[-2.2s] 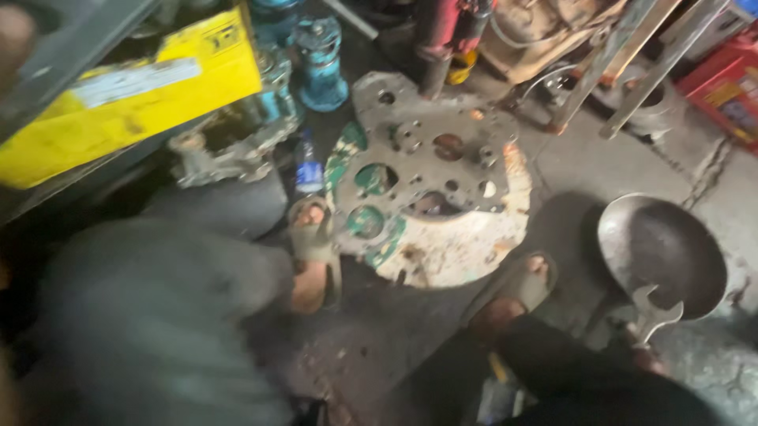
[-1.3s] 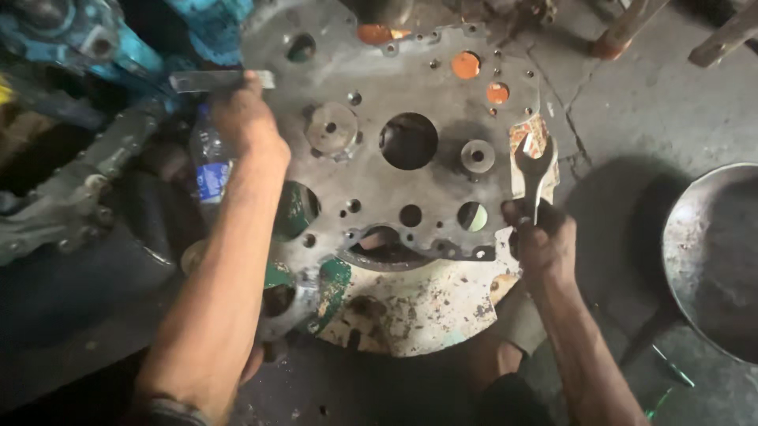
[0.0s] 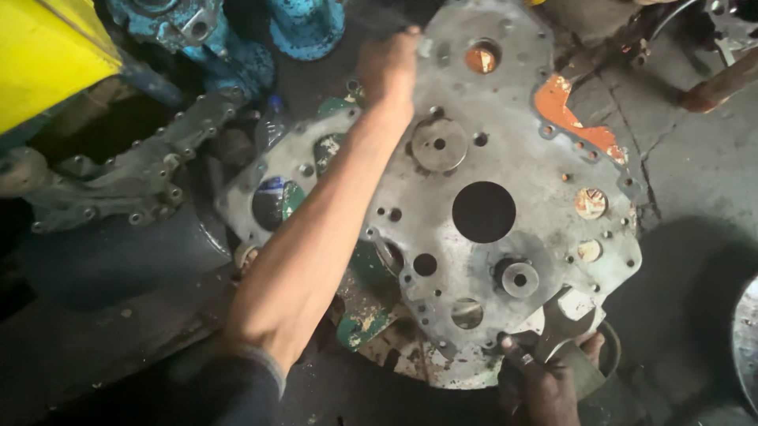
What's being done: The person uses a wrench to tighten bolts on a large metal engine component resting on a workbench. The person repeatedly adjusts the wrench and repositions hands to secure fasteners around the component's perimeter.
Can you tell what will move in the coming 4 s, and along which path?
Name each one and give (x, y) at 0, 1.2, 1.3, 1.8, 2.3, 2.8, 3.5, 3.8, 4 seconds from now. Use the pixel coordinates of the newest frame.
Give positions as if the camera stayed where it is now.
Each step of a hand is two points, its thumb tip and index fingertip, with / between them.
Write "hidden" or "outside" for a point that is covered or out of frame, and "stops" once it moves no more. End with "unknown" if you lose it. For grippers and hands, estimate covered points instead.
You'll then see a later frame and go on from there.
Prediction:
large open-end wrench: (559, 335) (616, 292) (626, 295) (436, 170) (374, 158) (351, 158) (347, 148) (338, 142) (346, 141)
flat metal scraper blade: (417, 43) (357, 153) (339, 144) (389, 169) (396, 179) (401, 179) (396, 175) stops
grey metal engine plate with holes: (468, 195) (467, 154) (461, 152) stops
left hand: (412, 24)/(404, 29) (373, 183)/(359, 175) (360, 185)/(355, 177) (376, 196)/(378, 185) (390, 197)/(385, 186) (393, 197)/(389, 186) (389, 195)/(387, 184) (390, 191)/(386, 174) (384, 195)/(386, 187)
right hand: (510, 344)/(512, 340) (580, 317)/(578, 321) (600, 324)/(604, 324) (458, 216)/(451, 160) (405, 193)/(371, 133) (376, 175)/(351, 121) (382, 169)/(352, 119) (366, 154)/(343, 103) (373, 160)/(353, 119)

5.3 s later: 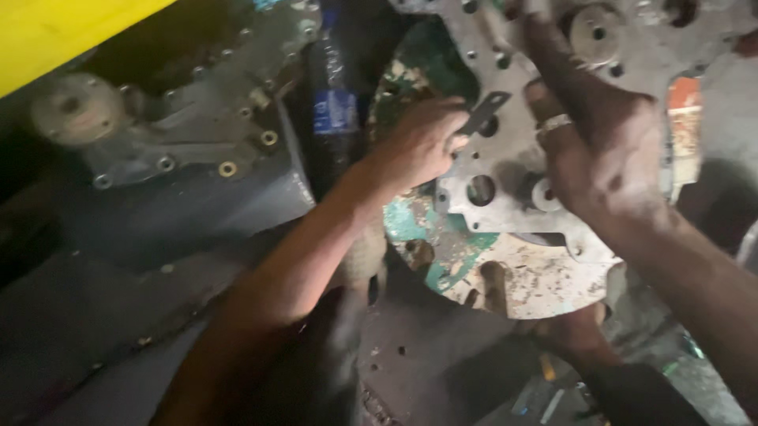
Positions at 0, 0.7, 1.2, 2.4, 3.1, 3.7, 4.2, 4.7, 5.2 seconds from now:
large open-end wrench: (523, 53) (510, 56) (516, 56) (506, 76) (488, 95) (521, 71) (521, 54) (522, 55) (530, 49)
right hand: (521, 114)/(511, 68) (519, 115)/(504, 58) (528, 121)/(514, 75) (520, 106)/(513, 41) (520, 123)/(517, 74) (529, 118)/(526, 73) (521, 113)/(523, 81) (531, 121)/(525, 84) (529, 107)/(536, 81)

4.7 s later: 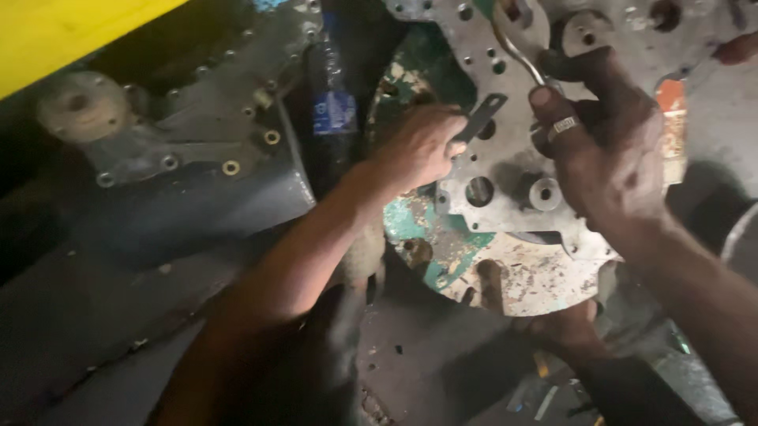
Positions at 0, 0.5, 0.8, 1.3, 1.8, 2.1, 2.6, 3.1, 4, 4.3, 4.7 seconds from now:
large open-end wrench: (523, 57) (531, 52) (513, 63) (502, 76) (513, 67) (489, 86) (529, 63) (503, 92) (509, 58) (537, 69) (523, 77)
flat metal scraper blade: (478, 118) (476, 113) (474, 113) (469, 117) (473, 114) (468, 119) (470, 120) (447, 107) (479, 108) (481, 113) (482, 120)
right hand: (531, 120)/(525, 85) (530, 107)/(536, 82) (528, 101)/(530, 75) (524, 107)/(530, 80) (528, 103)/(536, 73) (520, 94)/(524, 67) (528, 105)/(531, 80) (532, 128)/(536, 108) (522, 98)/(526, 73) (539, 106)/(544, 78) (545, 108)/(551, 73)

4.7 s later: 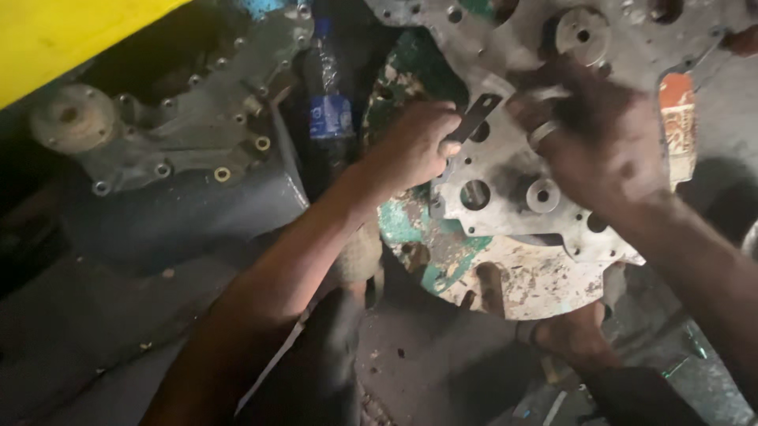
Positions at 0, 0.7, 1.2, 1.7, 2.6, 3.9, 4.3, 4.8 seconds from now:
large open-end wrench: (500, 73) (485, 74) (451, 99) (450, 110) (451, 99) (463, 112) (463, 94) (465, 107)
flat metal scraper blade: (473, 120) (443, 115) (443, 143) (447, 147) (450, 143) (448, 149) (453, 143) (452, 149)
left hand: (457, 150)/(455, 138) (450, 146)/(445, 122) (453, 147)/(448, 130) (456, 153)/(452, 146) stops
right hand: (522, 105)/(528, 69) (510, 111)/(519, 73) (478, 125)/(474, 95) (485, 138)/(487, 97) (487, 147)/(479, 123) (491, 155)/(486, 120) (480, 152)/(480, 122) (490, 152)/(491, 117)

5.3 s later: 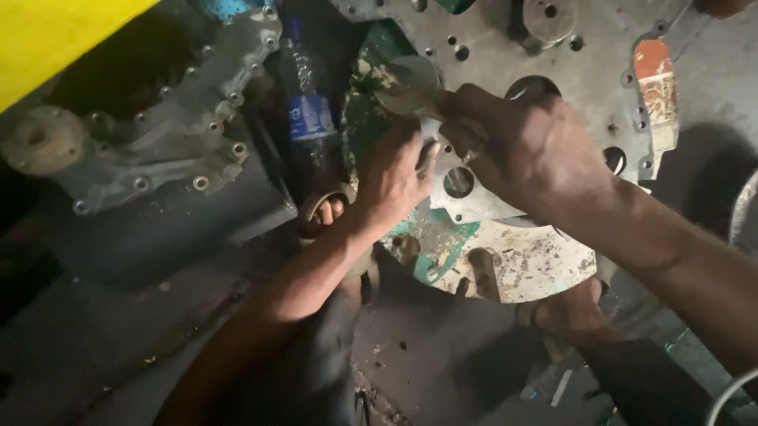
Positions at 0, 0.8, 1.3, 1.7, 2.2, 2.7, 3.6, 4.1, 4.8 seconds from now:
large open-end wrench: (424, 95) (447, 64) (472, 79) (469, 68) (465, 53) (460, 60) (447, 73) (451, 66) (451, 74)
flat metal scraper blade: (428, 137) (424, 138) (412, 108) (430, 105) (441, 96) (443, 105) stops
left hand: (435, 146)/(425, 140) (439, 156)/(430, 149) (423, 135)/(413, 123) (431, 130)/(415, 119) (433, 132)/(426, 113) (435, 136)/(428, 116) (436, 132)/(431, 119) (436, 133)/(435, 114) (438, 133)/(429, 117)
right hand: (444, 131)/(439, 97) (477, 110)/(479, 74) (501, 123)/(506, 90) (495, 111)/(501, 71) (492, 93)/(493, 57) (479, 96)/(482, 70) (479, 93)/(478, 62) (488, 88)/(487, 63) (486, 95)/(485, 70)

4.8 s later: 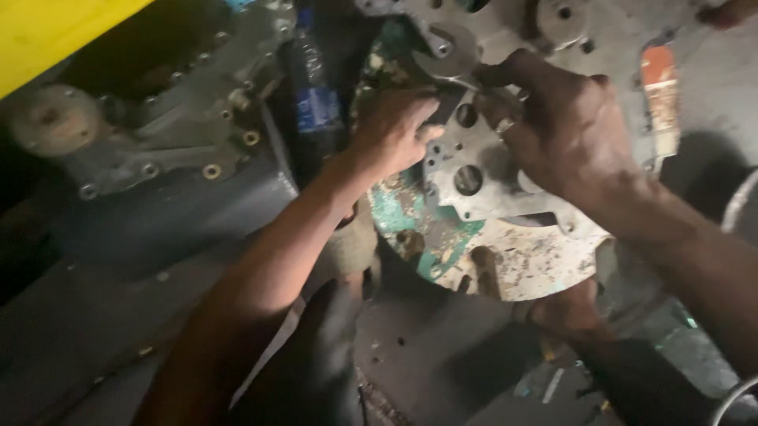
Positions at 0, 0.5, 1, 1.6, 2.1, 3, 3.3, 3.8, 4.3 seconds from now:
large open-end wrench: (462, 69) (465, 63) (471, 61) (481, 59) (481, 55) (494, 50) (508, 31) (504, 37) (542, 28)
right hand: (496, 91)/(496, 66) (501, 84)/(501, 59) (506, 86)/(512, 58) (505, 94)/(506, 65) (506, 89)/(509, 64) (518, 80)/(520, 58) (509, 79)/(511, 57) (500, 89)/(510, 66) (524, 82)/(525, 63)

